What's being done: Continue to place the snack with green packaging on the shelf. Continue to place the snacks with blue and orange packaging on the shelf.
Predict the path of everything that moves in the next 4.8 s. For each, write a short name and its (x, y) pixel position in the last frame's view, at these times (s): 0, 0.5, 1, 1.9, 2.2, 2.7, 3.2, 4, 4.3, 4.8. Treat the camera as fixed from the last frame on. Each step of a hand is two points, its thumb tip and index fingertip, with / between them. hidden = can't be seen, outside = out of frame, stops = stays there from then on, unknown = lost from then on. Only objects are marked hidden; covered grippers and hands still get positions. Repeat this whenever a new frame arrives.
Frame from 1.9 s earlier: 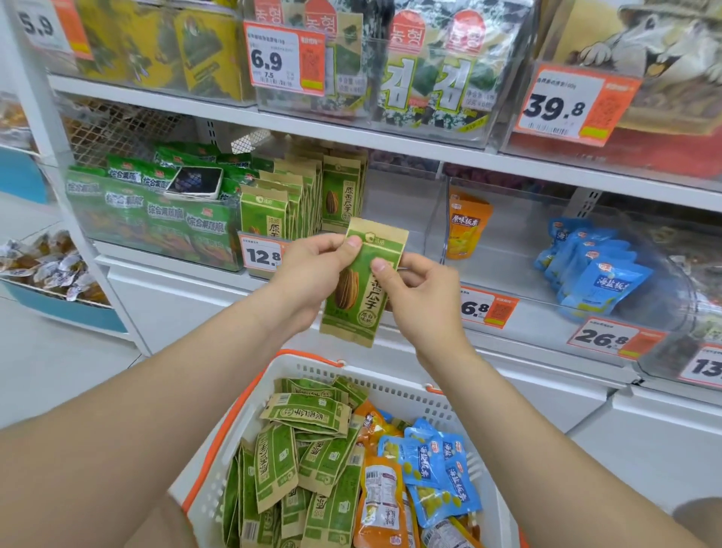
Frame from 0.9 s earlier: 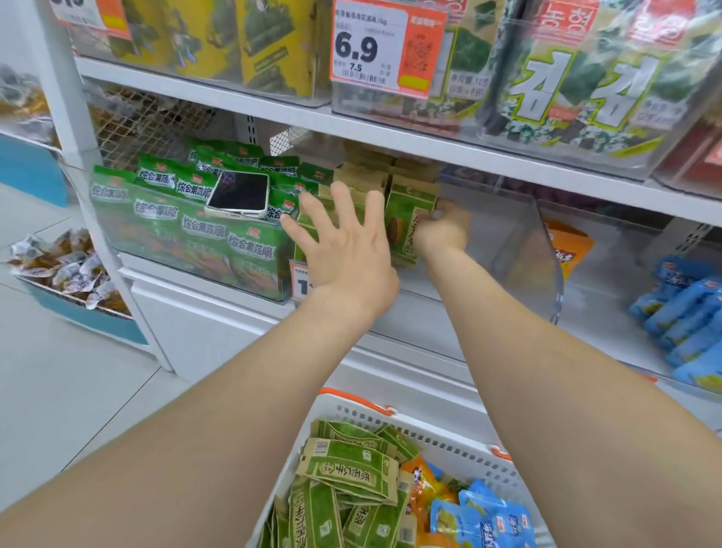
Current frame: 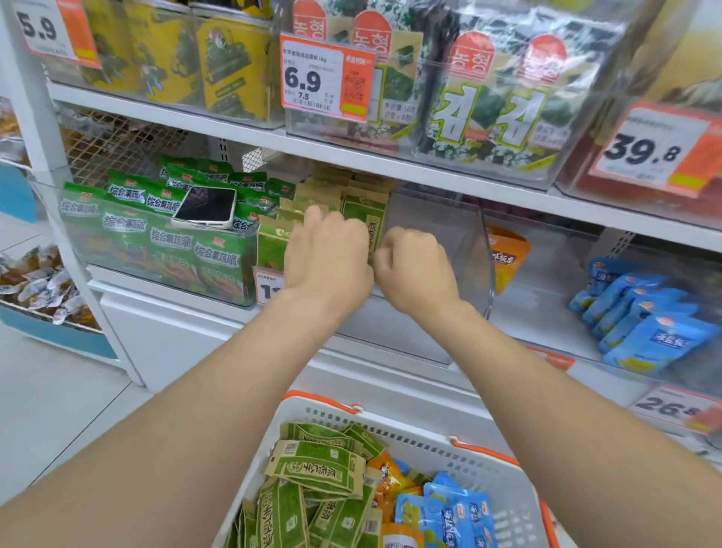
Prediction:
blue snack pouch: (429, 521) (429, 521) (423, 515) (433, 490) (449, 478) (544, 411) (665, 327) (673, 356) (673, 354) (687, 347)
left hand: (356, 257)/(354, 250) (440, 438)/(427, 426) (458, 501)/(434, 491) (431, 476)/(444, 456) (506, 484)/(487, 469) (582, 425)/(560, 391) (645, 365)/(639, 318) (662, 362)/(651, 353) (655, 351)/(645, 344) (679, 356)/(649, 353)
right hand: (388, 249)/(392, 260) (484, 463)/(475, 466) outside/(460, 528) (459, 492)/(464, 488) (473, 456)/(493, 464) (550, 374)/(555, 371) (711, 298)/(690, 290) outside/(698, 334) outside/(705, 329) outside/(711, 324)

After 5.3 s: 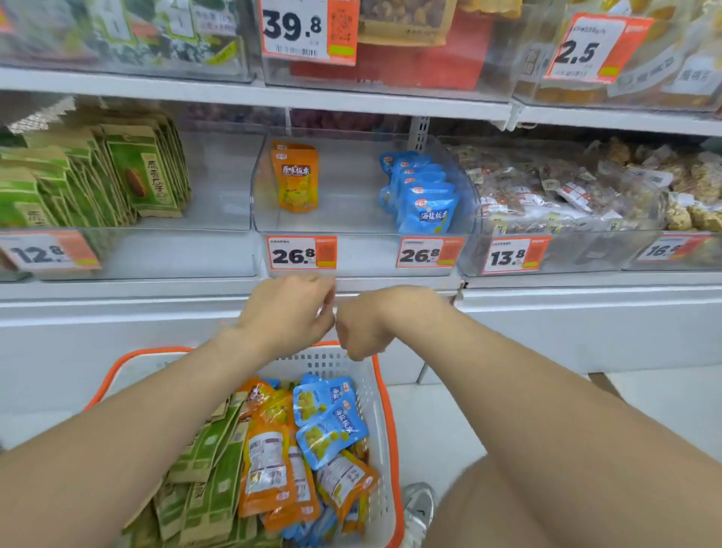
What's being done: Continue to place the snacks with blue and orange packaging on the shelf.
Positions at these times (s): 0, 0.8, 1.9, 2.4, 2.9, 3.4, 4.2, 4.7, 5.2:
blue snack pouch: (332, 432) (343, 431) (346, 300) (419, 185) (431, 222) stops
orange snack pouch: (267, 468) (267, 468) (267, 468) (267, 468) (267, 468) (267, 468) (267, 468) (267, 468) (298, 475)
left hand: (333, 303)/(325, 300) (328, 443)/(319, 413) (362, 322)/(351, 299) (390, 257)/(377, 196) (441, 233)/(427, 219) (413, 226)/(418, 229) (342, 301)/(338, 307) (294, 428)/(297, 431) (269, 511)/(313, 448)
right hand: (359, 345)/(356, 347) (339, 393)/(347, 393) (354, 281)/(335, 267) (449, 179)/(431, 156) (459, 215)/(443, 198) (440, 219)/(446, 197) (369, 342)/(370, 336) (332, 405)/(325, 394) (327, 389)/(318, 378)

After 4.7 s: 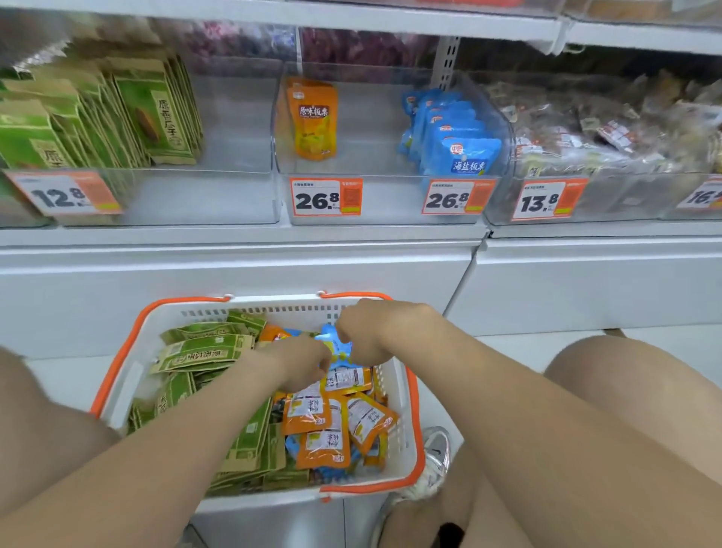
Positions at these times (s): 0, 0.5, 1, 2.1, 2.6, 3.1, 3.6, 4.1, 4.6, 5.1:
orange snack pouch: (306, 407) (322, 415) (359, 321) (339, 121) (316, 134) (318, 135) (318, 130) (315, 123) stops
orange snack pouch: (368, 419) (368, 419) (368, 419) (368, 419) (368, 419) (368, 419) (368, 419) (368, 419) (368, 419) (384, 421)
left hand: (318, 371)/(321, 374) (297, 444)/(336, 391) (352, 303)/(349, 295) (295, 142)/(266, 90) (281, 134)/(268, 133) (280, 130)/(269, 133) (284, 131)/(271, 138) (302, 164)/(291, 154) (342, 345)/(329, 337) (384, 432)/(368, 414)
right hand: (358, 348)/(349, 339) (352, 333)/(342, 324) (388, 291)/(370, 280) (356, 111)/(357, 95) (325, 129)/(323, 121) (299, 145)/(318, 141) (296, 158)/(314, 152) (337, 145)/(331, 149) (372, 327)/(378, 327) (364, 330)/(360, 328)

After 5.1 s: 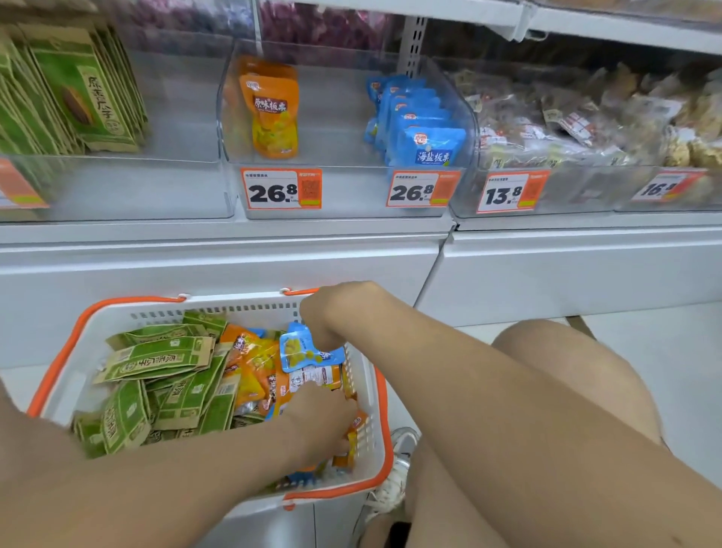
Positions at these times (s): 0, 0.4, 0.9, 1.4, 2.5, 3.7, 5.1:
orange snack pouch: (352, 420) (331, 390) (321, 279) (295, 177) (275, 126) (271, 121) (271, 121)
left hand: (351, 433)/(335, 415) (309, 374)/(317, 370) (309, 236)/(308, 255) (259, 100)/(275, 122) (228, 115)/(214, 118) (246, 137)/(246, 121) (261, 312)/(264, 307)
right hand: (327, 329)/(324, 328) (335, 307)/(338, 312) (336, 252)/(328, 248) (306, 124)/(320, 144) (282, 130)/(287, 122) (270, 146)/(272, 160) (333, 348)/(316, 354)

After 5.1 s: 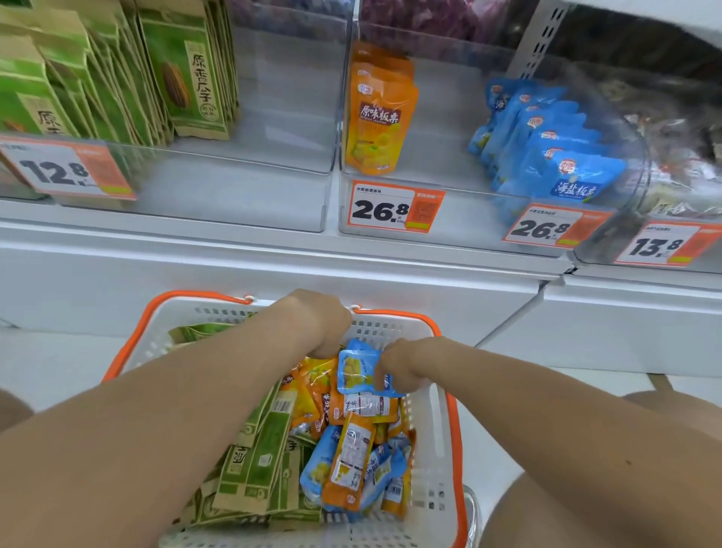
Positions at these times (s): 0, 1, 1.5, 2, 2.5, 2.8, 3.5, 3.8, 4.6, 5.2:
blue snack pouch: (367, 371) (397, 318) (536, 195) (579, 151) (574, 189) (574, 189) (563, 193) (569, 190) (581, 194) (585, 198)
left hand: (334, 335)/(335, 327) (395, 313)/(400, 299) (526, 193)/(535, 169) (550, 153)/(576, 117) (557, 186)/(565, 172) (558, 182)/(562, 170) (542, 189)/(529, 195) (549, 193)/(533, 207) (559, 191)/(552, 210) (580, 193)/(559, 160)
right hand: (400, 381)/(378, 381) (408, 301)/(400, 274) (571, 132)/(550, 114) (612, 167)/(606, 129) (624, 161)/(601, 138) (655, 166)/(606, 131) (619, 175)/(592, 147) (631, 176)/(594, 149) (629, 145)/(610, 132) (641, 152)/(591, 163)

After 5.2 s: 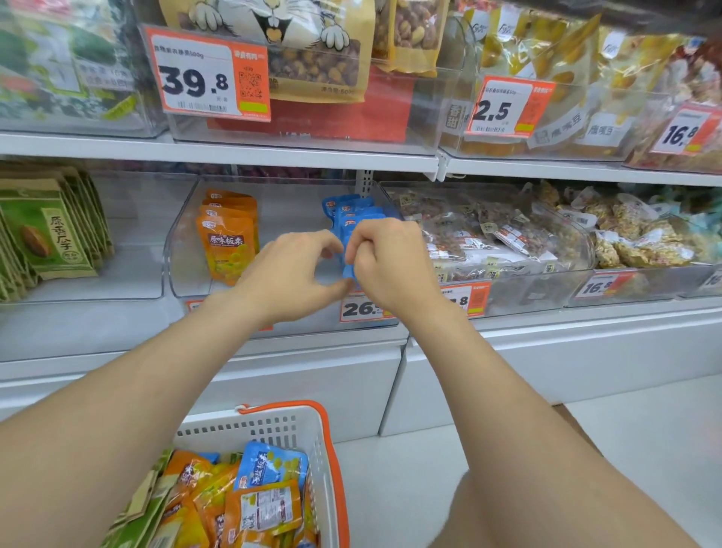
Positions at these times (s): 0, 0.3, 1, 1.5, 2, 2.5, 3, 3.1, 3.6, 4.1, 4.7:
orange snack pouch: outside outside outside outside (213, 485) (198, 376) (182, 334) (187, 316) (224, 240) (224, 259) (223, 258)
left hand: (354, 282)/(344, 259) (240, 321)/(242, 317) (195, 481)/(187, 492) (192, 472)/(213, 471) (130, 547)/(218, 429) (204, 383)/(202, 372) (187, 319)/(165, 286) (179, 296)/(163, 265) (183, 272)/(166, 216) (177, 264)/(161, 252) (179, 263)/(162, 255)
right hand: (373, 251)/(347, 262) (293, 342)/(291, 351) outside/(250, 533) (267, 543)/(252, 543) (261, 439)/(240, 438) (215, 338)/(219, 372) (189, 344)/(197, 307) (197, 325)/(202, 287) (233, 246)/(237, 221) (230, 279)/(240, 258) (206, 278)/(238, 261)

